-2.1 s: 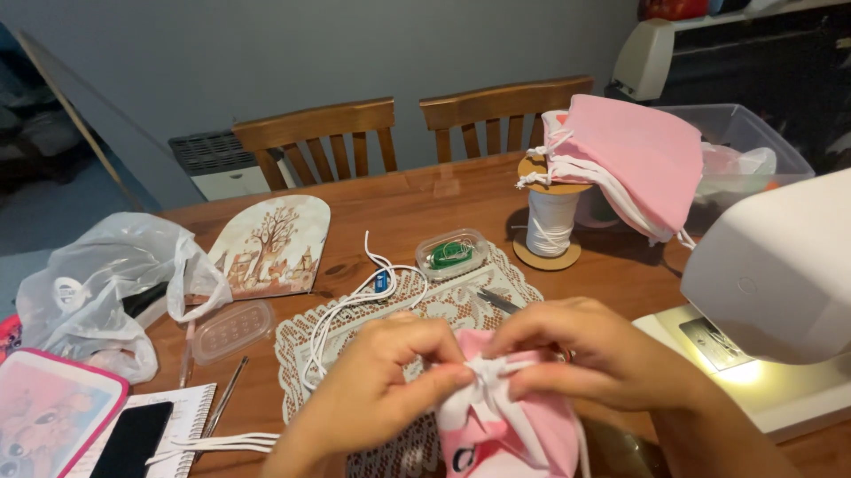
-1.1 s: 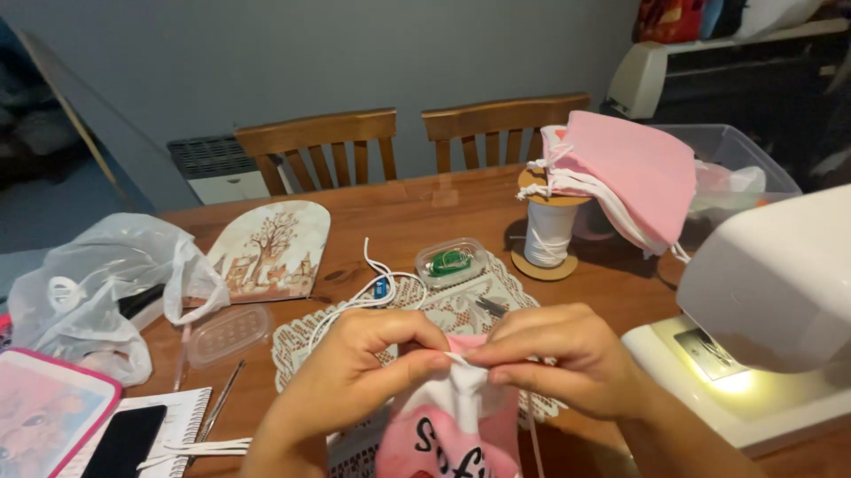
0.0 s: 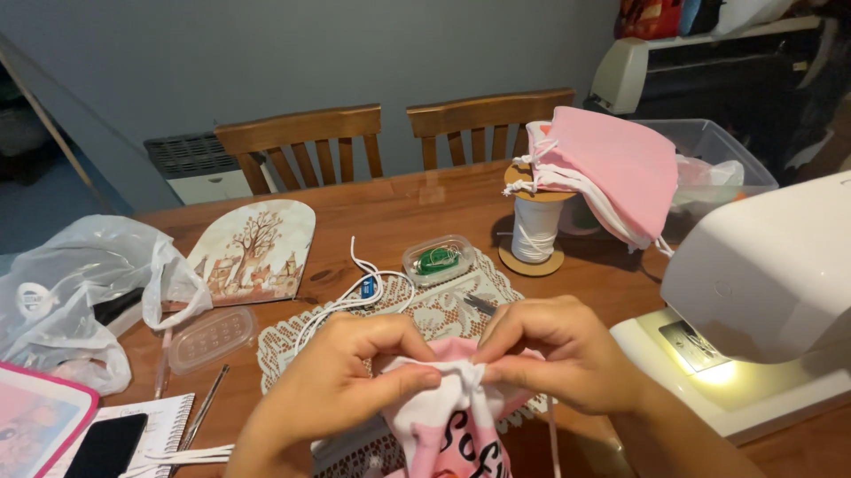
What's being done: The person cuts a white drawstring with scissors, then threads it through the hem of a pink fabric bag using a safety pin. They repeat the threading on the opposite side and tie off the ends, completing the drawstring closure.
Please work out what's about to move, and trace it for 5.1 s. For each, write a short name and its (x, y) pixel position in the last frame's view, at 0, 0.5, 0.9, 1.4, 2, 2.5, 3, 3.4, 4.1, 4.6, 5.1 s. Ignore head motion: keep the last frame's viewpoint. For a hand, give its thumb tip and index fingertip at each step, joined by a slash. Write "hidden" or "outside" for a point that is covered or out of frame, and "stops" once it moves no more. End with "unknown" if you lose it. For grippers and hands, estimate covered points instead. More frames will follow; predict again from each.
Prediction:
pink fabric bag printed Sofia: (452, 420) (449, 423) (462, 434) (462, 444) (466, 448) (484, 415) (468, 442) (464, 421) (458, 428) (457, 428) (461, 439)
white drawstring of the Sofia bag: (553, 438) (554, 443) (550, 441) (537, 453) (553, 450) (573, 448) (593, 445) (610, 442) (589, 430) (599, 445) (595, 447)
left hand: (437, 378)/(429, 377) (443, 369)/(425, 375) (463, 391)/(466, 364) (475, 419)/(469, 354) (473, 392)/(461, 402) (383, 411)/(366, 419) (469, 427)/(443, 369) (458, 372)/(453, 367) (455, 381)/(458, 366) (450, 370)/(451, 364) (457, 370)/(450, 375)
right hand: (486, 374)/(479, 364) (489, 362)/(472, 355) (492, 377)/(465, 372) (487, 409)/(450, 396) (492, 400)/(477, 354) (543, 290)/(537, 295) (467, 406)/(446, 388) (477, 374)/(470, 373) (477, 385)/(469, 375) (477, 375)/(477, 367) (475, 376)/(462, 365)

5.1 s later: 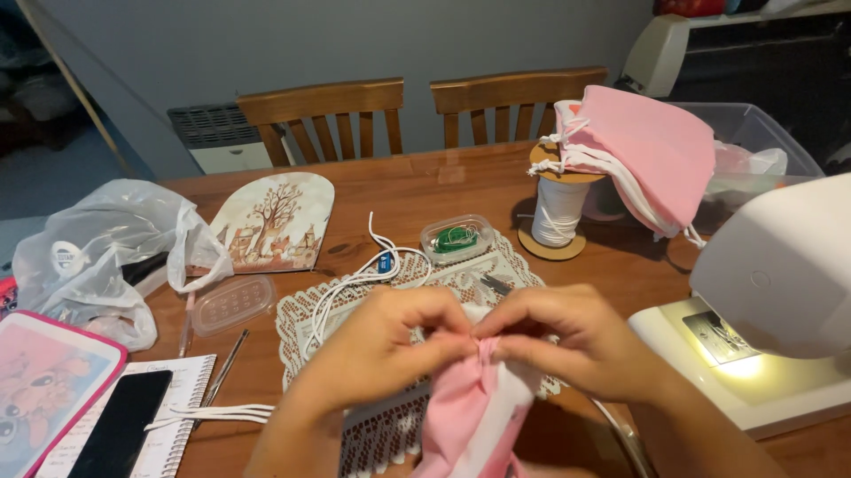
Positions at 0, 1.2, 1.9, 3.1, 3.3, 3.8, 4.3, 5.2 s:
pink fabric bag printed Sofia: (476, 412) (517, 396) (484, 435) (507, 415) (506, 425) (494, 412) (486, 411) (501, 413)
white drawstring of the Sofia bag: (614, 428) hidden hidden (402, 413) (407, 415) (425, 396) (444, 386) (478, 369)
left hand: (475, 344)/(467, 350) (386, 359)/(372, 377) (484, 390)/(484, 333) (471, 344)/(469, 344) (489, 351)/(481, 345) (483, 314)/(484, 326) (496, 313)/(489, 298) (483, 311)/(485, 301)
right hand: (494, 351)/(480, 340) (639, 334)/(624, 292) (486, 382)/(465, 365) (515, 347)/(501, 338) (512, 356)/(482, 322) (522, 337)/(510, 323) (514, 328)/(512, 305) (531, 331)/(520, 319)

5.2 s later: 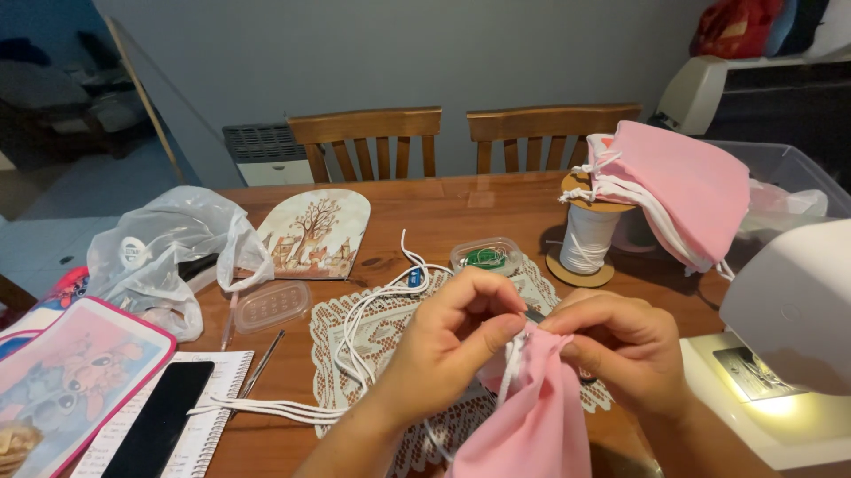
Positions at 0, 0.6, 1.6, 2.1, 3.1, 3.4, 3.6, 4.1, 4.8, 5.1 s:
pink fabric bag printed Sofia: (529, 417) (518, 375) (601, 338) (602, 315) (546, 376) stops
white drawstring of the Sofia bag: (508, 374) (366, 394) (406, 233) (381, 213) outside outside outside outside outside outside
small metal safety pin: hidden hidden (349, 219) (285, 207) outside outside outside outside hidden hidden
left hand: (516, 320)/(519, 311) (407, 259)/(405, 274) (329, 217)/(325, 220) (264, 208)/(259, 213) outside outside outside outside (400, 458)/(380, 426) outside
right hand: (560, 344)/(550, 332) (618, 326)/(637, 335) (785, 218)/(750, 215) (767, 217)/(731, 197) outside outside outside outside outside/(517, 464) outside

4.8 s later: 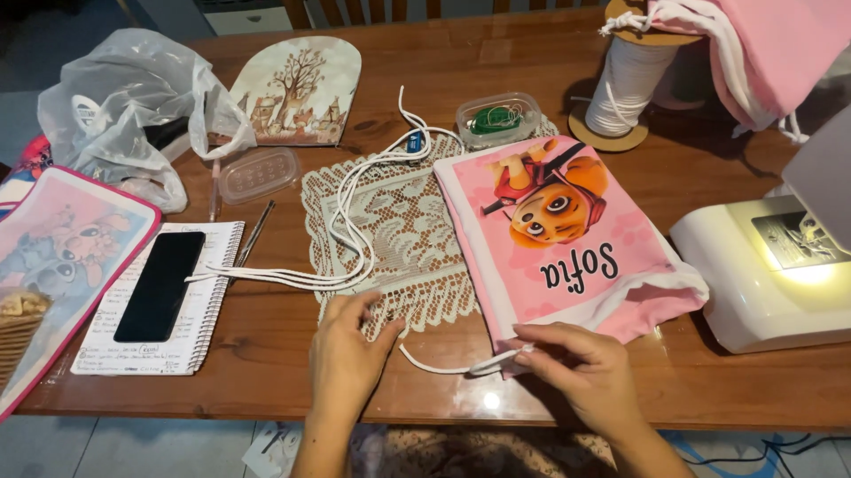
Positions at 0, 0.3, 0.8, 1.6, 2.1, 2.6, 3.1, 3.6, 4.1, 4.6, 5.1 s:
pink fabric bag printed Sofia: (558, 247) (558, 247) (561, 252) (572, 253) (566, 263) (563, 251) (557, 250) (550, 245) (544, 248) (541, 250) (537, 253)
white drawstring of the Sofia bag: (463, 369) (476, 368) (476, 372) (538, 379) (599, 373) (570, 353) (541, 347) (530, 335) (547, 341) (535, 343) (542, 347)
left hand: (399, 323)/(379, 295) (426, 372)/(423, 371) (460, 413)/(473, 391) (536, 382)/(532, 407) (567, 381)/(567, 378) (562, 343)/(563, 348) (543, 359)/(548, 345) (522, 342)/(537, 330) (541, 341)/(549, 331) (529, 345)/(538, 341) (536, 350)/(544, 340)
right hand: (520, 358)/(517, 331) (561, 362)/(567, 350) (597, 363)/(593, 351) (545, 388)/(528, 359) (654, 373)/(647, 351) (581, 378)/(568, 354) (569, 368)/(560, 341) (546, 355)/(541, 332) (558, 340)/(552, 348) (566, 350)/(556, 342) (561, 338)/(555, 349)

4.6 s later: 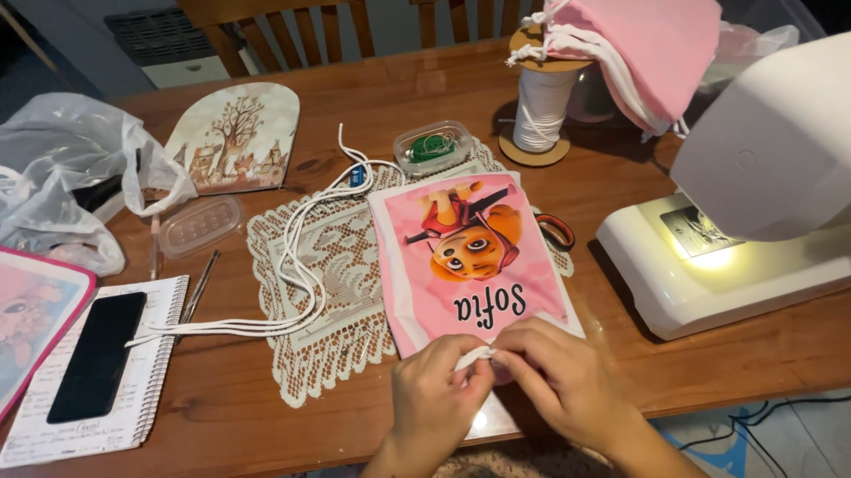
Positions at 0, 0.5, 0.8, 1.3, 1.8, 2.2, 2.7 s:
white drawstring of the Sofia bag: (476, 355) (485, 358) (475, 356) (476, 349) (490, 371) (473, 369) (490, 384)
left hand: (473, 357)/(479, 352) (480, 361)/(485, 351) (474, 362)/(479, 349) (475, 358)/(481, 341) (485, 366)/(488, 353) (481, 365)/(484, 358) (497, 380)/(497, 370)
right hand: (502, 357)/(494, 351) (501, 346)/(499, 358) (497, 355)/(487, 340) (495, 356)/(487, 343) (495, 357)/(489, 357) (501, 368)/(501, 362) (506, 373)/(509, 372)

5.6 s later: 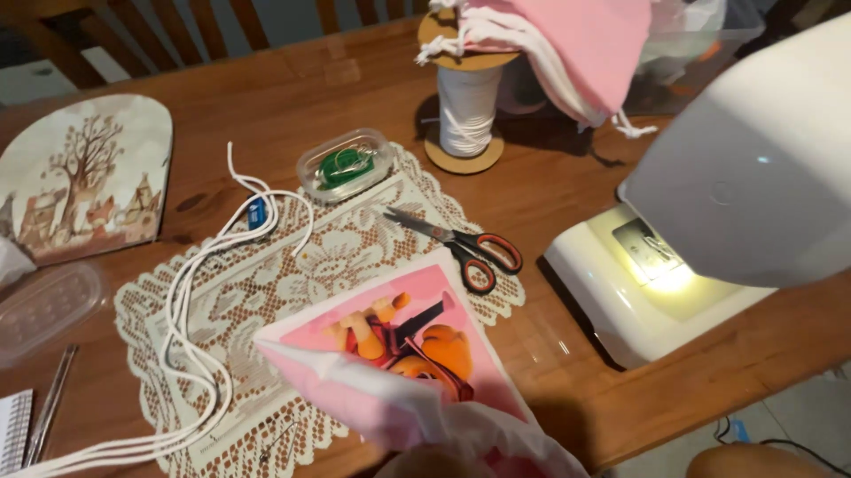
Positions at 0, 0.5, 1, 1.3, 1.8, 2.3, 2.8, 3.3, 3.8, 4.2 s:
pink fabric bag printed Sofia: (412, 372) (397, 377) (376, 383) (400, 389) (441, 138) (450, 315) (478, 277) (481, 277) (477, 283) (473, 288)
white drawstring of the Sofia bag: hidden hidden hidden hidden hidden (281, 398) (365, 353) (368, 363) (383, 363) (374, 365)

